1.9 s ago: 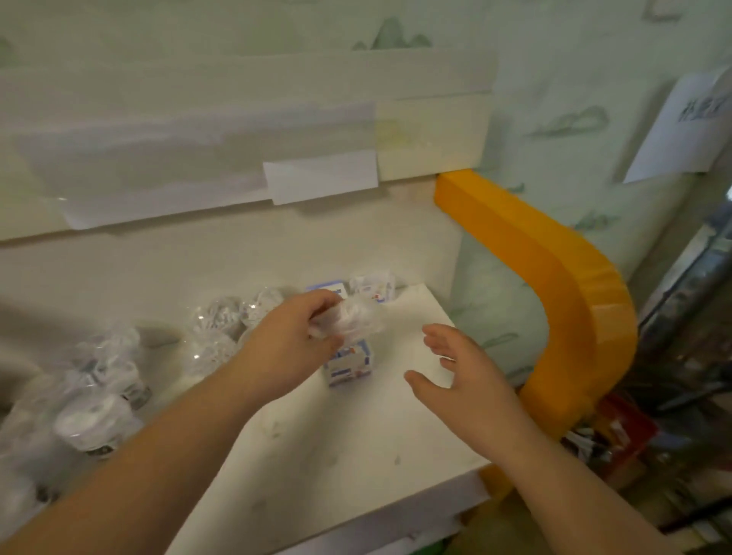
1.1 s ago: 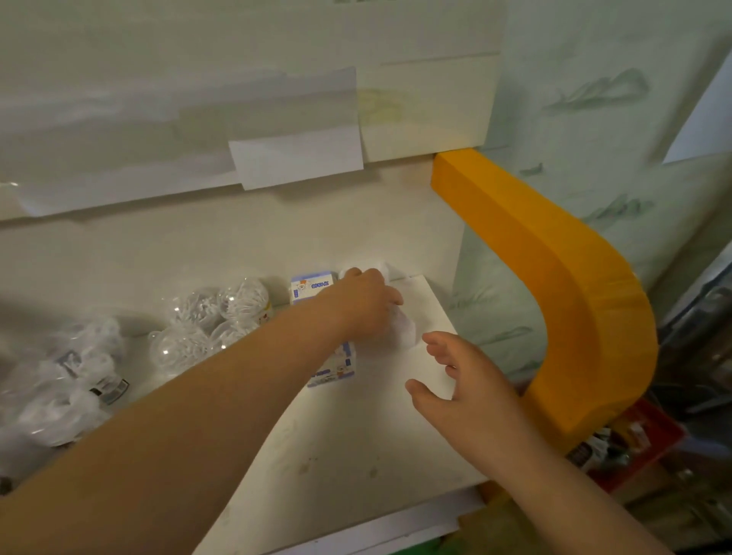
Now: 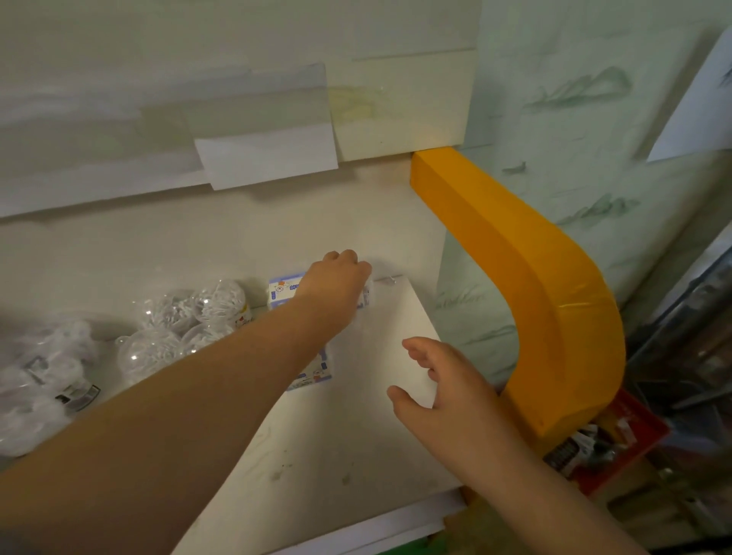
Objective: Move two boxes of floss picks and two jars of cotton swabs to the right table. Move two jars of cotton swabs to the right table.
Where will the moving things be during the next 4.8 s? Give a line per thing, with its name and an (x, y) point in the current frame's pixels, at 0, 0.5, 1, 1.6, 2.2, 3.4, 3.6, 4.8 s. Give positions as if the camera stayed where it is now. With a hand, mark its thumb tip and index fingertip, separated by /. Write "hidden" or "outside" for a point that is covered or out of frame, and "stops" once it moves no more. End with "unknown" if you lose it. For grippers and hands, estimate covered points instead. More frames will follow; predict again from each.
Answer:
left hand: (346, 300)/(362, 275) (274, 325)/(272, 286) outside outside outside outside outside unknown
right hand: (388, 383)/(401, 332) (358, 352)/(365, 306) (20, 418)/(26, 350) outside unknown

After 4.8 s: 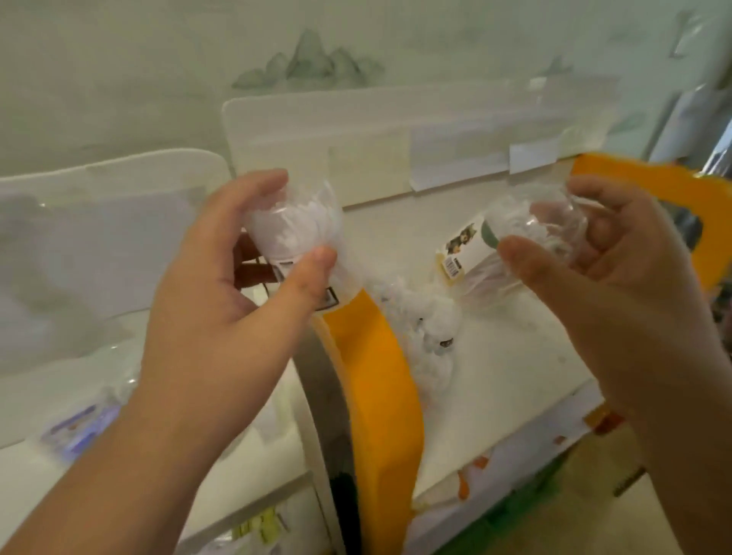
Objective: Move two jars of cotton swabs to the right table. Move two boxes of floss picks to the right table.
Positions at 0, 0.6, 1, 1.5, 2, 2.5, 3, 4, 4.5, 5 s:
clear swab jar with black label: (297, 243) (488, 300) (457, 347) (464, 342) (470, 343) stops
domed clear swab jar: (512, 243) (584, 273) (552, 307) (507, 310) stops
blue and white floss pick box: (105, 430) (105, 430) (105, 430) (105, 430) (105, 430) (105, 430) (109, 432) (117, 435) outside outside
clear flat floss pick box: (153, 494) (153, 494) (153, 494) (153, 494) (153, 494) (153, 494) (153, 494) (153, 494) (153, 494) (97, 473)
left hand: (326, 254)/(287, 174) (541, 306)/(502, 255) (499, 361)/(463, 333) (503, 338)/(463, 301) (504, 324)/(468, 287) (536, 309)/(496, 268) (410, 441)/(344, 385) (123, 458)/(84, 431) outside outside
right hand: (512, 246)/(562, 175) (591, 281)/(600, 246) (552, 321)/(558, 281) (512, 319)/(506, 283) (533, 313)/(525, 266) (550, 293)/(534, 254) (482, 348)/(446, 290) (137, 491)/(131, 430) (152, 496)/(88, 497) (73, 484)/(70, 440)

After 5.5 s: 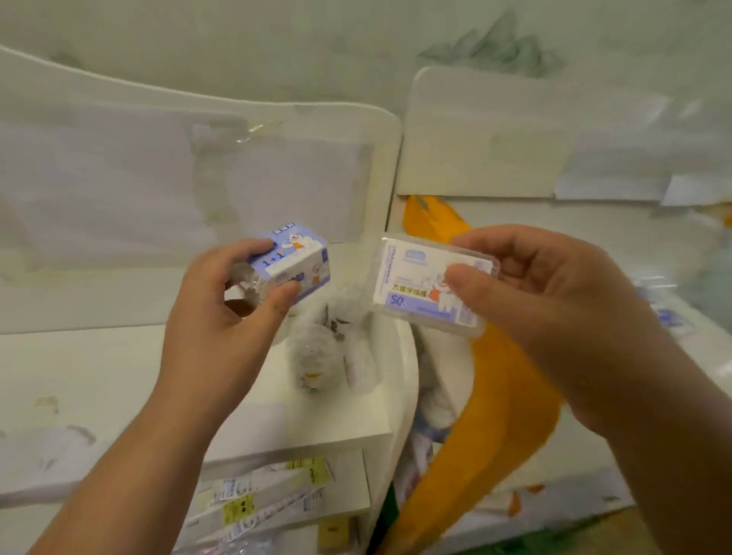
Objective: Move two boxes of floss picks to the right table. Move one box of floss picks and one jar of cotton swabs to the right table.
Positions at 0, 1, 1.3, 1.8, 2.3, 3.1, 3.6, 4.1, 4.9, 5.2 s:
blue and white floss pick box: (288, 266) outside outside (727, 362) (704, 353) (712, 350) outside outside stops
clear flat floss pick box: (435, 285) outside outside outside outside (673, 308) (691, 307) stops
left hand: (291, 287)/(273, 244) outside/(730, 304) outside (726, 383)/(720, 348) (692, 370)/(685, 340) (694, 370)/(690, 341) (724, 371)/(702, 337) outside/(697, 306) (436, 430)/(387, 355) (363, 460)/(304, 385)
right hand: (449, 279)/(448, 249) outside outside outside outside (692, 310)/(682, 294) (725, 315)/(722, 293) outside (596, 363)/(586, 314) (533, 368)/(514, 305)

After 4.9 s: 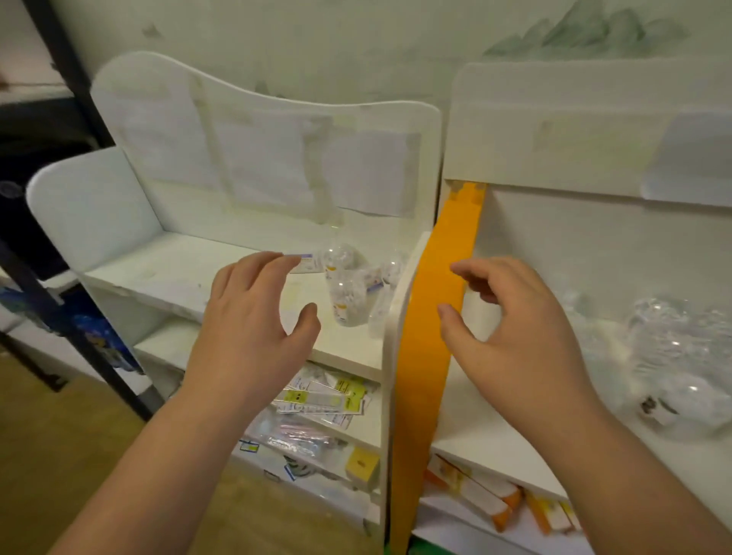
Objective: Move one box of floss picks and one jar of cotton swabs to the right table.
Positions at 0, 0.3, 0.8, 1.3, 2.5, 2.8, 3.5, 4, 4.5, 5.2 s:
clear flat floss pick box: (303, 262) (303, 262) (303, 262) (307, 259) (246, 218) (277, 188) (655, 295) (729, 386) outside outside
domed clear swab jar with colorful label: (339, 259) (339, 259) (339, 259) (339, 259) (305, 219) (331, 183) outside outside outside outside
left hand: (310, 306)/(298, 252) (268, 305)/(255, 256) (262, 281)/(259, 249) (295, 264)/(304, 248) (245, 222)/(247, 203) (280, 191)/(283, 169) (649, 293)/(668, 244) (711, 386)/(712, 348) outside outside
right hand: (442, 304)/(446, 262) (354, 271)/(355, 228) (285, 276)/(291, 245) (312, 279)/(320, 258) (291, 218)/(325, 185) (313, 184)/(365, 139) outside outside outside outside

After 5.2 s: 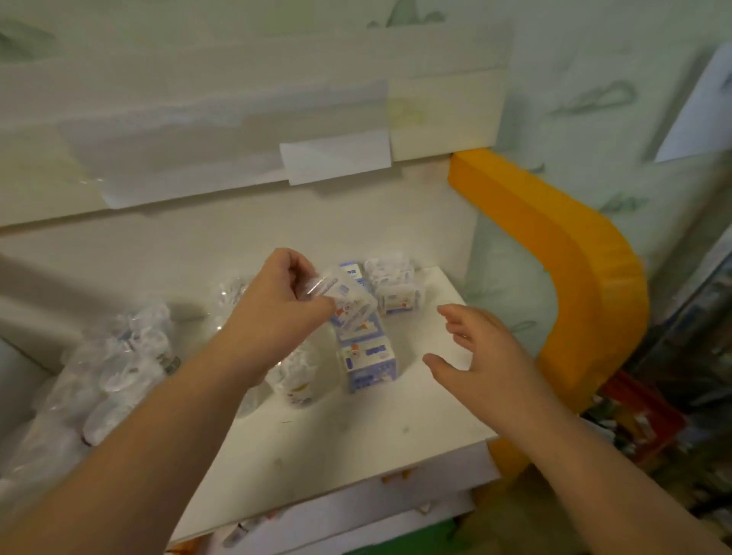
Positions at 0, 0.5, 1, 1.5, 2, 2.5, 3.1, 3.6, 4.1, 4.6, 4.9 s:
clear flat floss pick box: (343, 301) (426, 308) (421, 310) (416, 300) (400, 305) stops
left hand: (338, 308)/(321, 272) (420, 315)/(415, 294) (410, 307)/(404, 286) (406, 304)/(400, 280) (276, 322)/(259, 284) outside outside outside outside outside outside
right hand: (425, 354)/(436, 303) (470, 372)/(475, 326) (465, 373)/(469, 328) (469, 369)/(471, 324) (368, 329)/(365, 288) (19, 407)/(8, 350) outside outside outside outside outside

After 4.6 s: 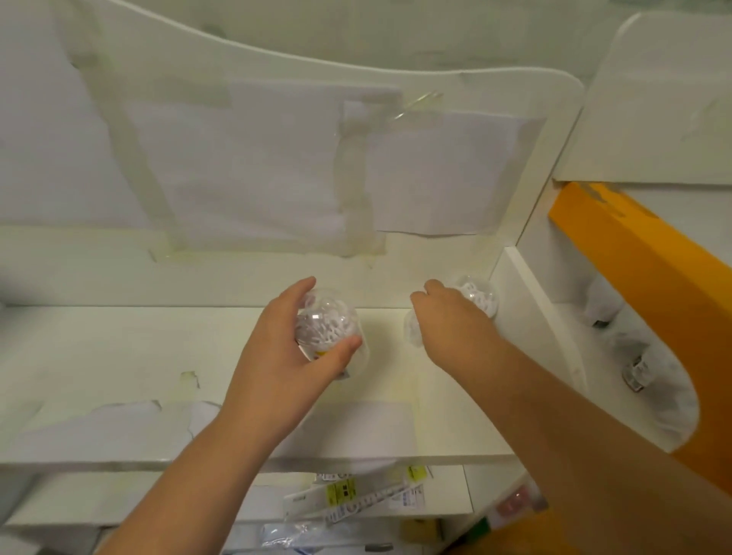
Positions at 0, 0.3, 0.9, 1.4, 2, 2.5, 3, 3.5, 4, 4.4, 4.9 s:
domed clear swab jar with yellow label: (328, 332) (307, 330) (325, 288) (671, 210) outside outside outside outside outside outside outside
clear flat floss pick box: (415, 327) (399, 327) (461, 308) outside outside outside outside outside outside outside outside
left hand: (357, 342)/(314, 276) (336, 339)/(291, 272) (355, 287)/(300, 206) (727, 237)/(680, 94) outside outside outside outside outside outside outside
right hand: (438, 329)/(420, 312) (423, 325)/(410, 311) (478, 284)/(465, 262) outside outside outside outside outside outside outside outside

